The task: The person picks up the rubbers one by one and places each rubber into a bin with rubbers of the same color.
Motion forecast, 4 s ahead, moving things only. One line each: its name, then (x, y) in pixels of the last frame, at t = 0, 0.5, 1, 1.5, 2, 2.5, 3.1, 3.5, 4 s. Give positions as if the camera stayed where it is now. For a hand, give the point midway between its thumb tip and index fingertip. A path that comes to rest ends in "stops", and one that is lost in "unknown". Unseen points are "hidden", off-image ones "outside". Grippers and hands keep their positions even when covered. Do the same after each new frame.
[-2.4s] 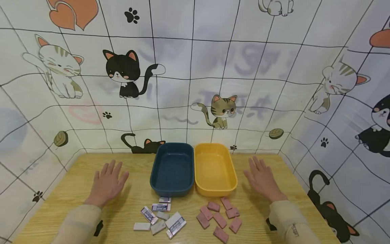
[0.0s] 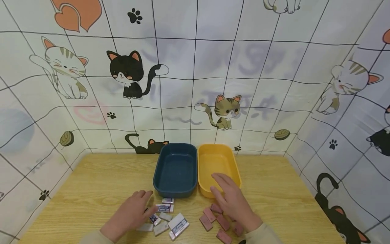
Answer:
white eraser with blue printed sleeve: (154, 218) (154, 218) (154, 218) (154, 218) (153, 217) (154, 216) (151, 204) (154, 195) (161, 185)
left hand: (157, 201) (160, 210) (159, 215) (158, 215) (158, 215) (154, 217) (152, 204) (155, 195) (162, 186)
right hand: (213, 181) (206, 188) (200, 197) (197, 202) stops

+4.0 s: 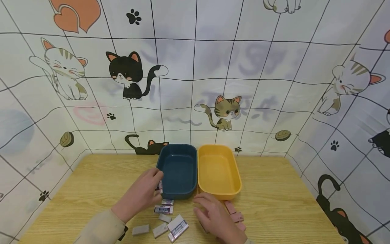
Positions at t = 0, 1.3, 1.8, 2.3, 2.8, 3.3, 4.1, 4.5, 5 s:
white eraser with blue printed sleeve: (160, 186) (168, 182) (168, 183) (168, 185) stops
left hand: (161, 187) (172, 183) (171, 184) (170, 184) (171, 184) (172, 184) (177, 194) (179, 197) (183, 204)
right hand: (195, 206) (193, 213) (194, 213) (194, 213) (197, 210) (201, 207) (209, 204) (213, 206) (214, 210)

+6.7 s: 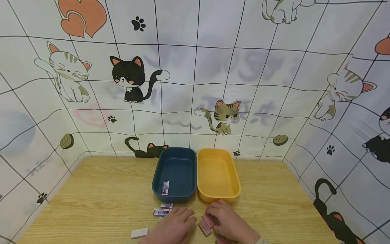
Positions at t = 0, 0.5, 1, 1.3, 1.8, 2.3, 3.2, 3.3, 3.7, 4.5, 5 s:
pink eraser: (208, 220) (208, 219) (208, 212) (209, 205) (211, 195) (209, 186) (206, 186) (206, 186) (204, 189) stops
left hand: (195, 229) (194, 227) (197, 220) (198, 212) (199, 205) (200, 203) (204, 210) (204, 211) (205, 211) (202, 210) (199, 206)
right hand: (211, 222) (210, 221) (209, 213) (211, 207) (214, 195) (213, 187) (209, 188) (209, 188) (206, 188) (211, 187) (214, 186)

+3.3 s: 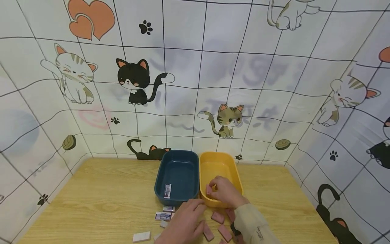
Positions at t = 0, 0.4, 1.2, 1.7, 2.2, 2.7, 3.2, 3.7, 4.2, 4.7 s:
left hand: (207, 214) (208, 215) (206, 214) (202, 209) (193, 205) (183, 206) (173, 212) (167, 219) (167, 218) (170, 218)
right hand: (211, 191) (209, 192) (213, 191) (217, 189) (217, 194) (212, 200) (208, 208) (202, 215) (198, 221) (195, 225)

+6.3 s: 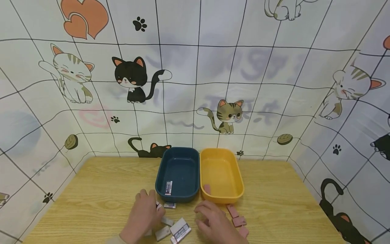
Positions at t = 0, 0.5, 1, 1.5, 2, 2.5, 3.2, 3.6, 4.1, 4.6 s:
white eraser with blue printed sleeve: (158, 206) (156, 198) (163, 189) (169, 184) (174, 183) (178, 183) (179, 188) stops
left hand: (159, 204) (156, 198) (163, 188) (169, 185) (177, 182) (182, 183) (183, 189) (180, 189) (179, 188) (178, 177)

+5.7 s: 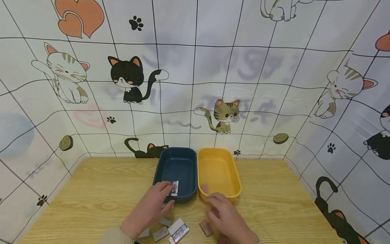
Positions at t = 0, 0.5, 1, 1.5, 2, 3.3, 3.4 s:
pink eraser: (206, 228) (206, 228) (206, 228) (206, 228) (205, 228) (208, 222) (209, 220)
left hand: (177, 196) (182, 204) (187, 210) (192, 216) (193, 221) stops
right hand: (208, 207) (211, 210) (208, 220) (205, 226) (206, 232) (208, 223) (209, 221)

